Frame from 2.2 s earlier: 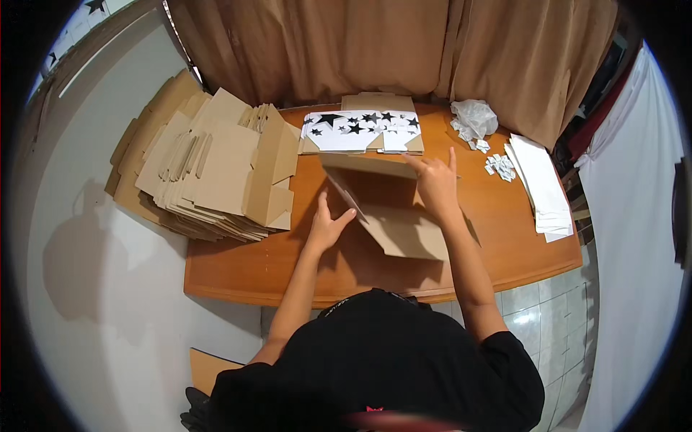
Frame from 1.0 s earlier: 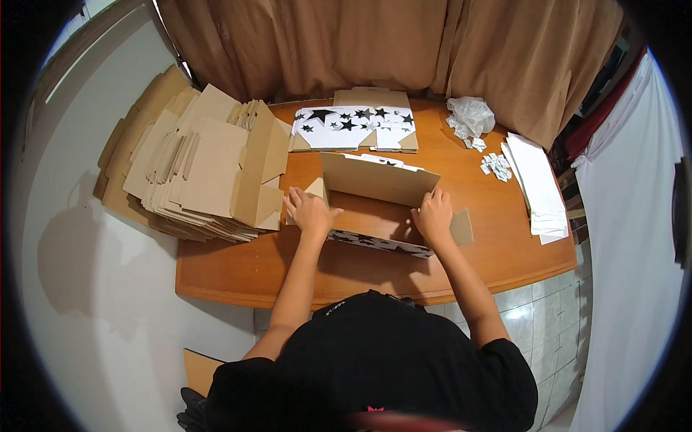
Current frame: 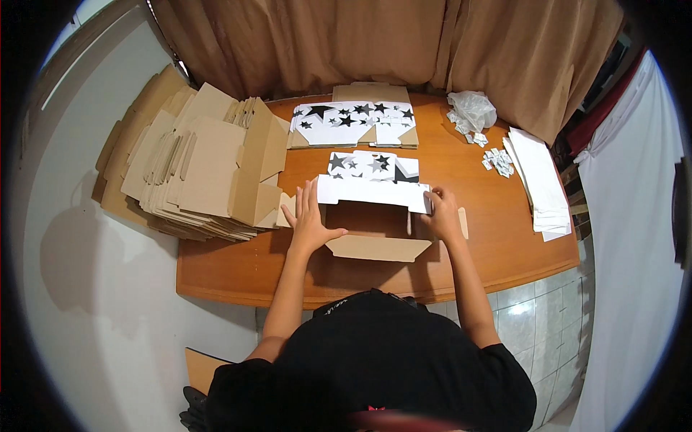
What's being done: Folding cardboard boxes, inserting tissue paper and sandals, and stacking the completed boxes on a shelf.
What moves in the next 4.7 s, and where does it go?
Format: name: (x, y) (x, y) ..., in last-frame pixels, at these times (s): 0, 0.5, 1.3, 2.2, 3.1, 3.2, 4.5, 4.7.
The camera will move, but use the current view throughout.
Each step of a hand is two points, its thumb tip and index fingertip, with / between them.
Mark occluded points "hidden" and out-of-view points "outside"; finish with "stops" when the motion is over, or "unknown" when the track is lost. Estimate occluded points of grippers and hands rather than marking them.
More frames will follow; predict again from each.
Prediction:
left hand: (347, 233)/(313, 184) (351, 241)/(326, 197) (362, 249)/(349, 211) (346, 232)/(328, 201) (365, 239)/(352, 230) (365, 239)/(352, 230) (347, 218)/(329, 197) (347, 217)/(327, 197)
right hand: (426, 214)/(430, 193) (451, 198)/(468, 185) (415, 212)/(424, 189) (402, 212)/(423, 183) (396, 214)/(412, 181) (395, 215)/(413, 181) (407, 217)/(419, 187) (408, 217)/(419, 187)

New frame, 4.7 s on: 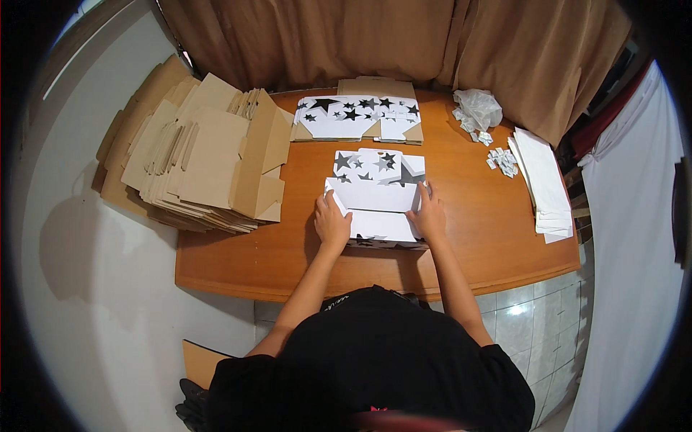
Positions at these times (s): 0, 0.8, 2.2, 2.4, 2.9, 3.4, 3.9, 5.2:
star-patterned cardboard shoe box: (378, 202) (363, 180) (389, 180) (394, 177) (442, 181) (445, 176) (435, 176) (379, 194)
white tissue paper sheet: (543, 181) (543, 181) (543, 181) (543, 181) (543, 181) (547, 183) (544, 185) (457, 182)
left hand: (350, 212)/(330, 191) (342, 196)/(307, 176) (345, 201)/(332, 189) (356, 204)/(341, 194) (409, 204)/(392, 193) (486, 227)/(489, 209) (491, 233)/(495, 218) (402, 256)/(395, 245)
right hand: (411, 214)/(423, 184) (413, 206)/(431, 189) (427, 210)/(442, 196) (440, 207)/(452, 195) (486, 211)/(494, 204) (520, 208)/(528, 203) (534, 215)/(539, 208) (416, 224)/(417, 219)

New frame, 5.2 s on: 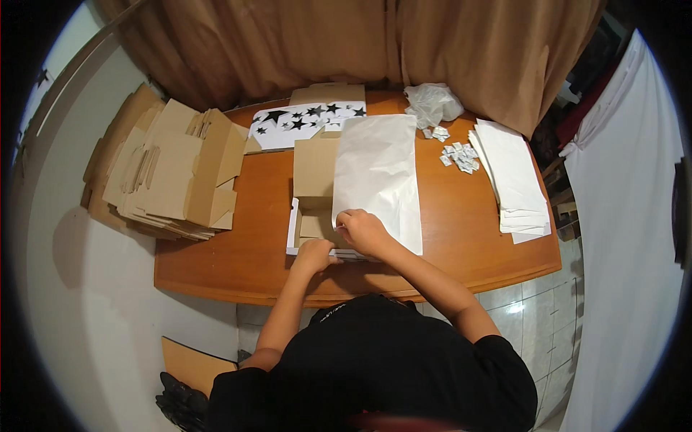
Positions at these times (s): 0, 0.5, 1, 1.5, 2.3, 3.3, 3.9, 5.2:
star-patterned cardboard shoe box: (319, 200) (345, 212) (345, 212) (345, 212) (341, 214) (307, 210) stops
white tissue paper sheet: (378, 184) (336, 194) (338, 199) (341, 198) (341, 200) (291, 200) stops
left hand: (339, 260)/(333, 250) (310, 232)/(295, 227) (339, 244)/(338, 236) (365, 253)/(360, 245) (346, 262)/(338, 260) (281, 343)/(268, 332) (223, 422)/(216, 426) outside
right hand: (341, 229)/(343, 223) (329, 210)/(329, 196) (356, 204)/(356, 183) (359, 202)/(360, 180) (375, 221)/(389, 194) (278, 321)/(267, 310) (238, 415)/(226, 412) (205, 420)/(206, 418)

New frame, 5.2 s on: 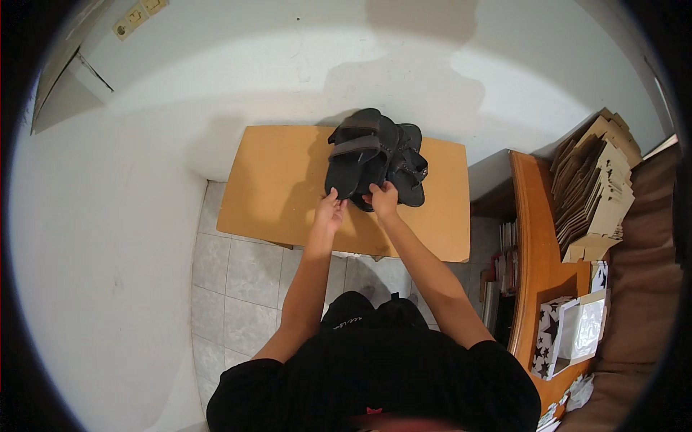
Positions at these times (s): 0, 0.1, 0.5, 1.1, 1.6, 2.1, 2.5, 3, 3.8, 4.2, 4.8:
black sandal with two brown straps: (350, 154) (341, 150) (291, 170) (305, 177) (305, 177) (309, 176) (307, 175) (336, 166) (518, 236) (575, 293) hidden
black sandal with two brown straps: hidden hidden (366, 180) (370, 172) (400, 154) (420, 177) (393, 189) (446, 193) (549, 283) (576, 355) (566, 343)
black flip-flop: (374, 167) (370, 157) (312, 174) hidden hidden hidden hidden (303, 171) stops
left hand: (333, 186)/(333, 187) (322, 189)/(322, 189) (281, 209)/(279, 210) (308, 212)/(302, 217) (331, 207)/(314, 204) (341, 205)/(318, 194) (324, 206)/(288, 189) (346, 207)/(321, 190) (492, 266)/(489, 242) (542, 310)/(547, 297) unknown
right hand: (371, 184)/(372, 184) (363, 190)/(364, 188) (310, 204)/(313, 199) (361, 196)/(373, 199) (416, 171)/(415, 172) (425, 206)/(429, 211) (399, 221)/(405, 221) (448, 238)/(455, 224) (547, 322)/(554, 313) (582, 386)/(582, 383) (573, 370)/(571, 369)

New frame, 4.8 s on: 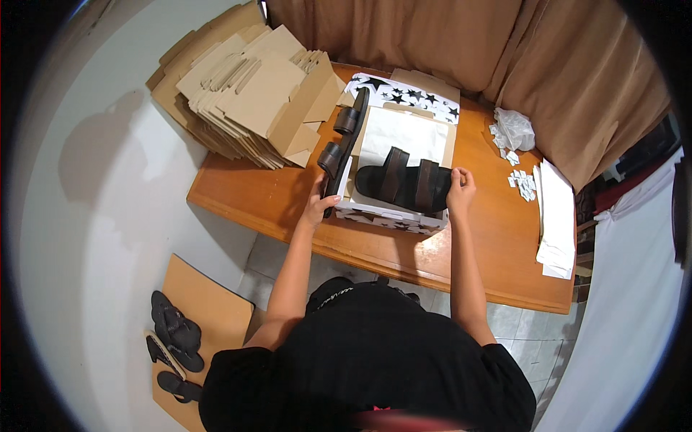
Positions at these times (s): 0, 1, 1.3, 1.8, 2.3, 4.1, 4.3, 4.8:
black sandal with two brown straps: hidden (376, 157) (381, 164) (379, 164) (406, 183) (393, 196) (405, 200) (406, 199)
black sandal with two brown straps: (403, 185) (394, 190) (394, 198) (360, 175) stops
right hand: (455, 169)/(454, 171) (428, 203)/(433, 190) (426, 209)/(429, 202) (425, 181)/(424, 174) (459, 165)/(453, 157) (404, 188)/(403, 177) (403, 190)/(403, 179) (434, 219)/(448, 201)

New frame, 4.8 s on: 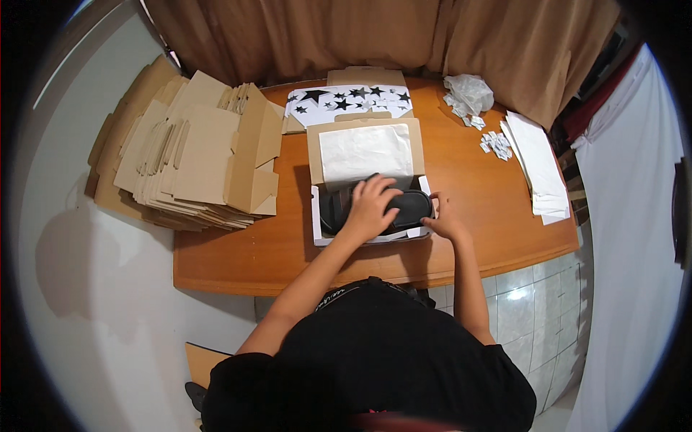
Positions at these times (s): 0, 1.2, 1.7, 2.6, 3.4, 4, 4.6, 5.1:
star-patterned cardboard shoe box: (369, 187) (366, 184) (367, 184) (418, 175) (424, 171) (428, 173) (435, 171) (435, 171)
white tissue paper sheet: (365, 152) (365, 152) (365, 152) (365, 152) (365, 152) (365, 152) (436, 142) (431, 145)
black sandal with two brown straps: (389, 207) (386, 201) (386, 205) (435, 195) stops
small white silica gel packet: hidden hidden hidden hidden hidden (481, 159) (452, 194) (452, 194)
left hand: (395, 211)/(398, 193) (397, 227)/(410, 189) (400, 229)/(412, 196) (374, 192)/(364, 178) (375, 191)/(368, 176) (381, 200)/(372, 184) (401, 152)/(389, 135) (404, 154)/(382, 132)
right hand: (425, 218)/(433, 195) (430, 210)/(434, 199) (431, 207)/(433, 203) (479, 196)/(479, 199) (475, 162)/(476, 158) (488, 156)/(483, 150) (463, 150)/(471, 137) (462, 150)/(468, 141)

